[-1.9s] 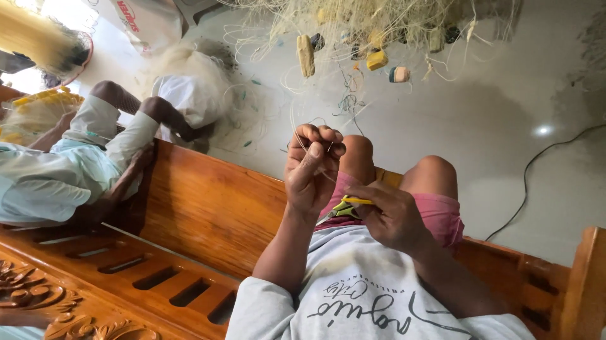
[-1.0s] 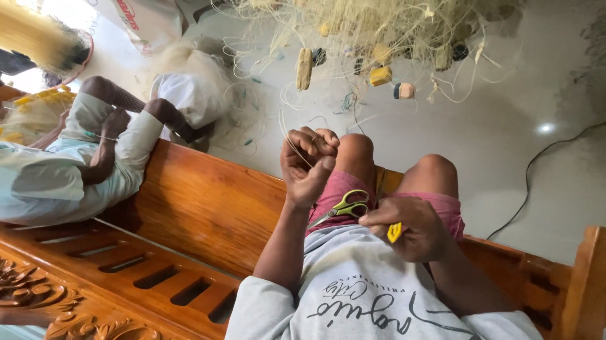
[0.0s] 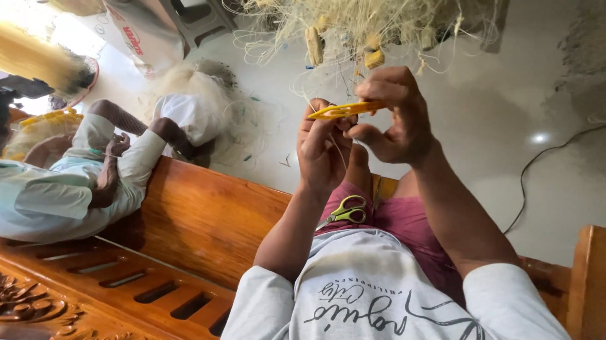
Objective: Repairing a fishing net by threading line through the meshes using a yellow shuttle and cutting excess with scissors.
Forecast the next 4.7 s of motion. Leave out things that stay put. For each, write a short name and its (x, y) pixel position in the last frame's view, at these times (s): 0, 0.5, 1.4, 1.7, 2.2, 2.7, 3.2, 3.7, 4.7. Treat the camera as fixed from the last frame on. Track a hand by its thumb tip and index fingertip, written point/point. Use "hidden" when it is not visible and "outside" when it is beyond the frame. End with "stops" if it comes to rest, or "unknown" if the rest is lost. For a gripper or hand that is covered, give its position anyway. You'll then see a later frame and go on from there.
yellow netting shuttle: (350, 110) (501, 108) (375, 188) (375, 160) (334, 110) (389, 156) (373, 141) (356, 133) (370, 167)
pale nylon fishing net with floats: (360, 26) (365, 29) (362, 36) (349, 40) (344, 30) (360, 23) (363, 36) (360, 42) (353, 44)
left hand: (331, 116)/(328, 116) (329, 108)/(321, 114) (344, 123)/(346, 114) (297, 123)/(307, 122) (290, 123)/(299, 122) (336, 117)/(339, 119) (330, 132)/(321, 127) (321, 137)/(315, 132) (319, 137)/(309, 134)
right hand: (348, 128)/(355, 87) (487, 137)/(479, 117) (361, 189)/(356, 182) (386, 171)/(363, 151) (347, 116)/(344, 118) (385, 147)/(384, 134) (379, 152)/(374, 145) (368, 138)/(361, 130) (361, 172)/(358, 162)

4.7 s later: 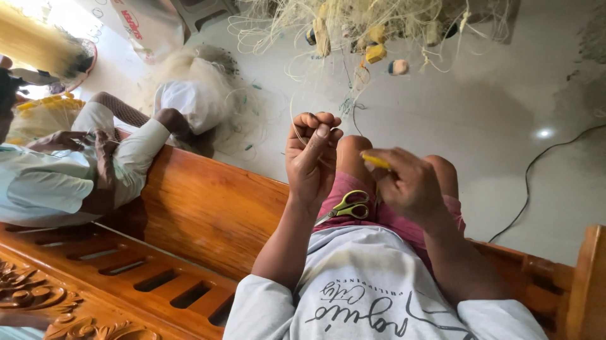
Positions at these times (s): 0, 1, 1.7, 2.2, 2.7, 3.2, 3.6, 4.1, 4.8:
yellow netting shuttle: (377, 161) (361, 210) (356, 223) (352, 101) (519, 173) (427, 227) (388, 138) (403, 133) (426, 146)
pale nylon fishing net with floats: (365, 28) (370, 47) (369, 35) (374, 19) (377, 12) (375, 19) (366, 27) (356, 28) (378, 29)
left hand: (325, 128)/(315, 125) (326, 156)/(324, 152) (335, 146)/(310, 141) (310, 107)/(306, 121) (324, 100)/(318, 109) (343, 108)/(318, 111) (340, 117)/(333, 103) (308, 102)/(313, 96) (350, 128)/(328, 111)
right hand: (368, 166)/(365, 156) (351, 206)/(343, 201) (375, 252)/(335, 198) (350, 108)/(354, 84) (536, 190)/(523, 164) (418, 239)/(407, 230) (397, 120)/(364, 121) (374, 121)/(374, 120) (396, 134)/(402, 130)

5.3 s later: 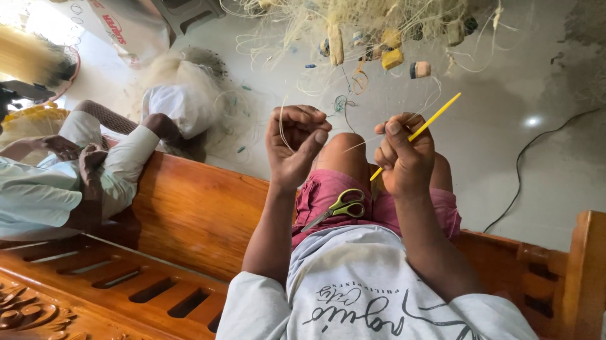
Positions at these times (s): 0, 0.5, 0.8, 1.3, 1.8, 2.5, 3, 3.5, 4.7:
yellow netting shuttle: (415, 135) (412, 131) (415, 187) (418, 118) (362, 147) (424, 190) (406, 76) (380, 161) (305, 282)
pale nylon fishing net with floats: (369, 28) (368, 29) (364, 26) (358, 26) (369, 25) (377, 38) (361, 35) (362, 33) (380, 35)
left hand: (325, 132)/(305, 120) (334, 135)/(318, 121) (315, 127)/(317, 117) (325, 141)/(324, 124) (355, 149)/(353, 126) (344, 133)/(345, 125) (334, 126)/(342, 122) (348, 131)/(346, 118) (365, 135)/(355, 127)
right hand: (390, 125)/(397, 123) (400, 123)/(400, 116) (441, 192)/(392, 186) (384, 124)/(385, 114) (363, 157)/(360, 145) (403, 213)/(386, 215) (418, 81)/(382, 92) (358, 179)/(349, 170) (325, 261)/(304, 256)

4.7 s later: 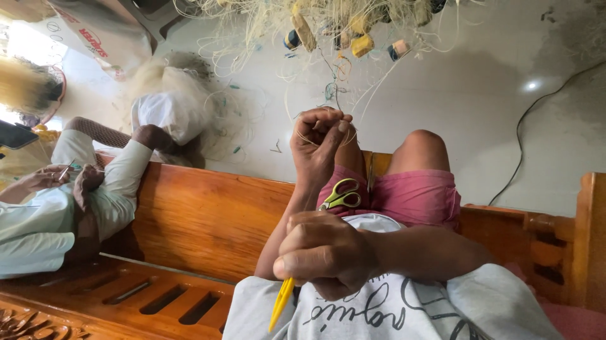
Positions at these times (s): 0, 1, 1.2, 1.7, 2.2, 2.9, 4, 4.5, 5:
yellow netting shuttle: (284, 295) (379, 109) (350, 112) (506, 130) (372, 212) (335, 247) (348, 206) (375, 88) (310, 221)
pale nylon fishing net with floats: (346, 21) (341, 22) (338, 17) (338, 16) (347, 14) (334, 15) (310, 16) (314, 17) (334, 8)
left hand: (344, 128)/(333, 121) (301, 115)/(318, 119) (307, 109)/(322, 109) (328, 107)/(336, 107) (335, 106)/(341, 109) (281, 128)/(286, 112) (333, 142)/(309, 111) (341, 151)/(319, 118) (343, 128)/(324, 102)
right hand: (305, 269)/(280, 268) (363, 114)/(359, 101) (345, 126)/(355, 91) (479, 144)/(452, 118) (380, 224)/(368, 231) (339, 248)/(321, 240) (380, 188)/(373, 168) (340, 118)/(325, 93) (301, 242)/(292, 244)

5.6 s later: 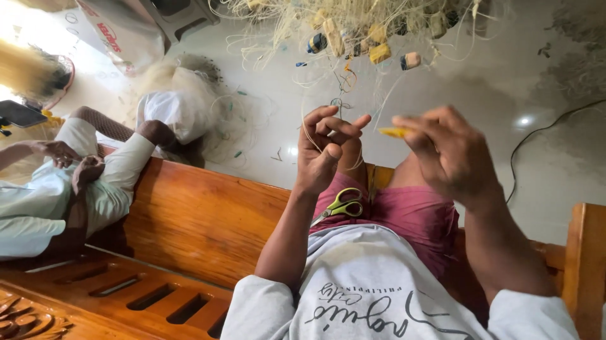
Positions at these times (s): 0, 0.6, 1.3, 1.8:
yellow netting shuttle: (398, 132) (468, 150) (331, 222) (339, 225)
pale nylon fishing net with floats: (365, 25) (356, 22) (350, 24) (355, 29)
left hand: (334, 148)/(331, 106) (323, 133)/(335, 108) (337, 128)/(334, 106) (333, 136)/(334, 117)
right hand: (408, 138)/(400, 123) (419, 147)/(414, 140) (333, 219)/(320, 209) (345, 224)/(330, 215)

